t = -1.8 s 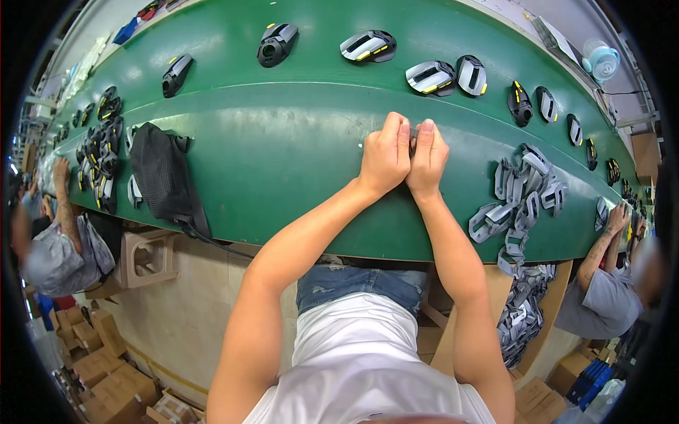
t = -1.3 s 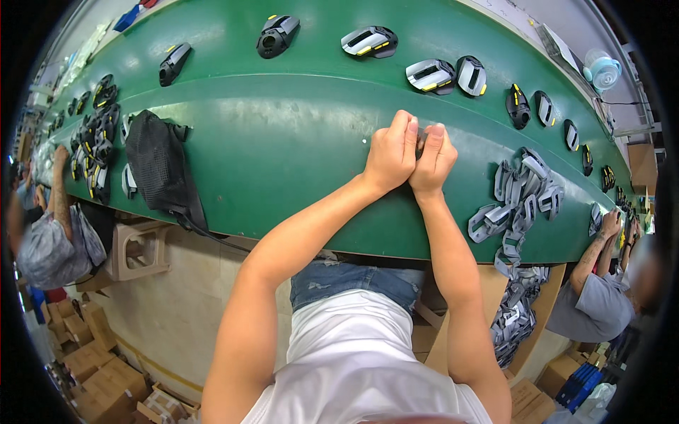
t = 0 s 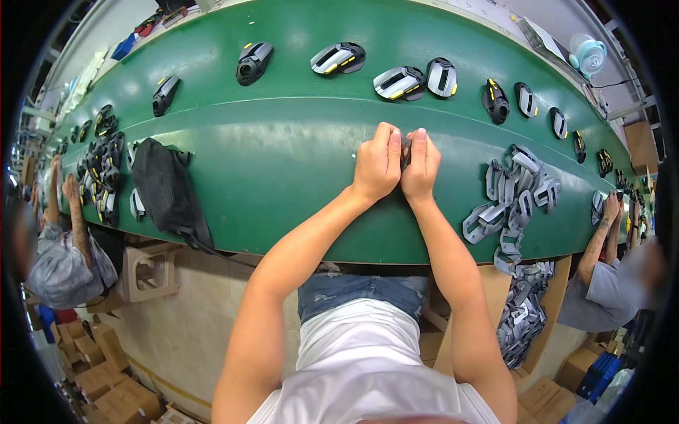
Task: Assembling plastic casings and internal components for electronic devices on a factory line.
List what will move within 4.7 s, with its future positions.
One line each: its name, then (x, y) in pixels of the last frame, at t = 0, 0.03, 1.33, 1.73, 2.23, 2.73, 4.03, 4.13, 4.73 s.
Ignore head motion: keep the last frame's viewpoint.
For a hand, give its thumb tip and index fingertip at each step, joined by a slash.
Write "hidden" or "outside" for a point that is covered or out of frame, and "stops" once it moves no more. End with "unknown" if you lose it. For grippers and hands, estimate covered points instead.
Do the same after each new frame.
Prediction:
gray plastic mouse button cover: (405, 154) (405, 153) (489, 63) (487, 90) (489, 87) (455, 72) (415, 118) (417, 110) (414, 122)
black mouse shell with yellow buttons: (495, 102) (495, 102) (495, 102) (495, 102) (502, 105) (470, 95) (436, 148) (436, 144) (425, 148)
left hand: (400, 132)/(400, 140) (399, 133)/(400, 141) (378, 107)/(377, 108) (391, 113)/(385, 113) (397, 114)/(391, 115) (402, 110)/(395, 102) (416, 126)/(402, 121) (416, 124)/(402, 118) (416, 124)/(408, 118)
right hand: (426, 131)/(409, 149) (426, 131)/(409, 149) (502, 73)/(502, 69) (502, 90)/(501, 91) (485, 86)/(496, 76) (451, 95)/(466, 70) (423, 132)/(420, 121) (424, 130)/(419, 119) (422, 136)/(420, 125)

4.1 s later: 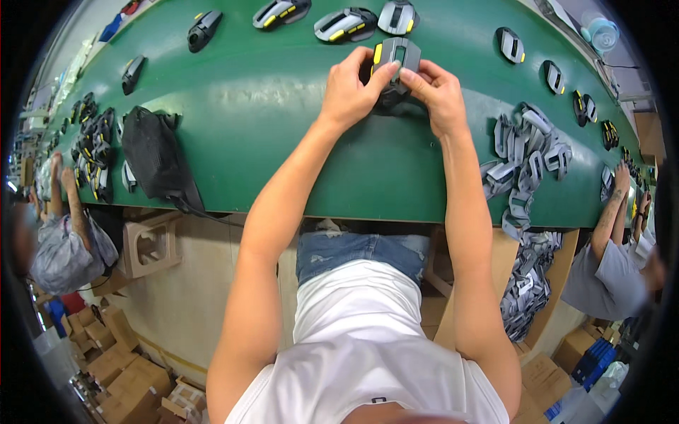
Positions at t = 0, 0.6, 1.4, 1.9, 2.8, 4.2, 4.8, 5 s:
gray plastic mouse button cover: (398, 57) (391, 68) hidden hidden hidden outside stops
black mouse shell with yellow buttons: (394, 70) (385, 77) (375, 64) (383, 72) (377, 66) outside stops
left hand: (396, 70)/(382, 67) (394, 69)/(388, 66) (367, 51)/(368, 56) (365, 48)/(383, 62) (364, 51)/(367, 57) (384, 75)/(381, 73) (385, 74)/(381, 74) (388, 77)/(380, 80)
right hand: (405, 76)/(402, 67) (403, 83)/(402, 72) (404, 81)/(417, 50) (404, 76)/(394, 76) (394, 83)/(394, 70) (391, 67)/(389, 64) (389, 65)/(391, 66) (391, 63)/(396, 71)

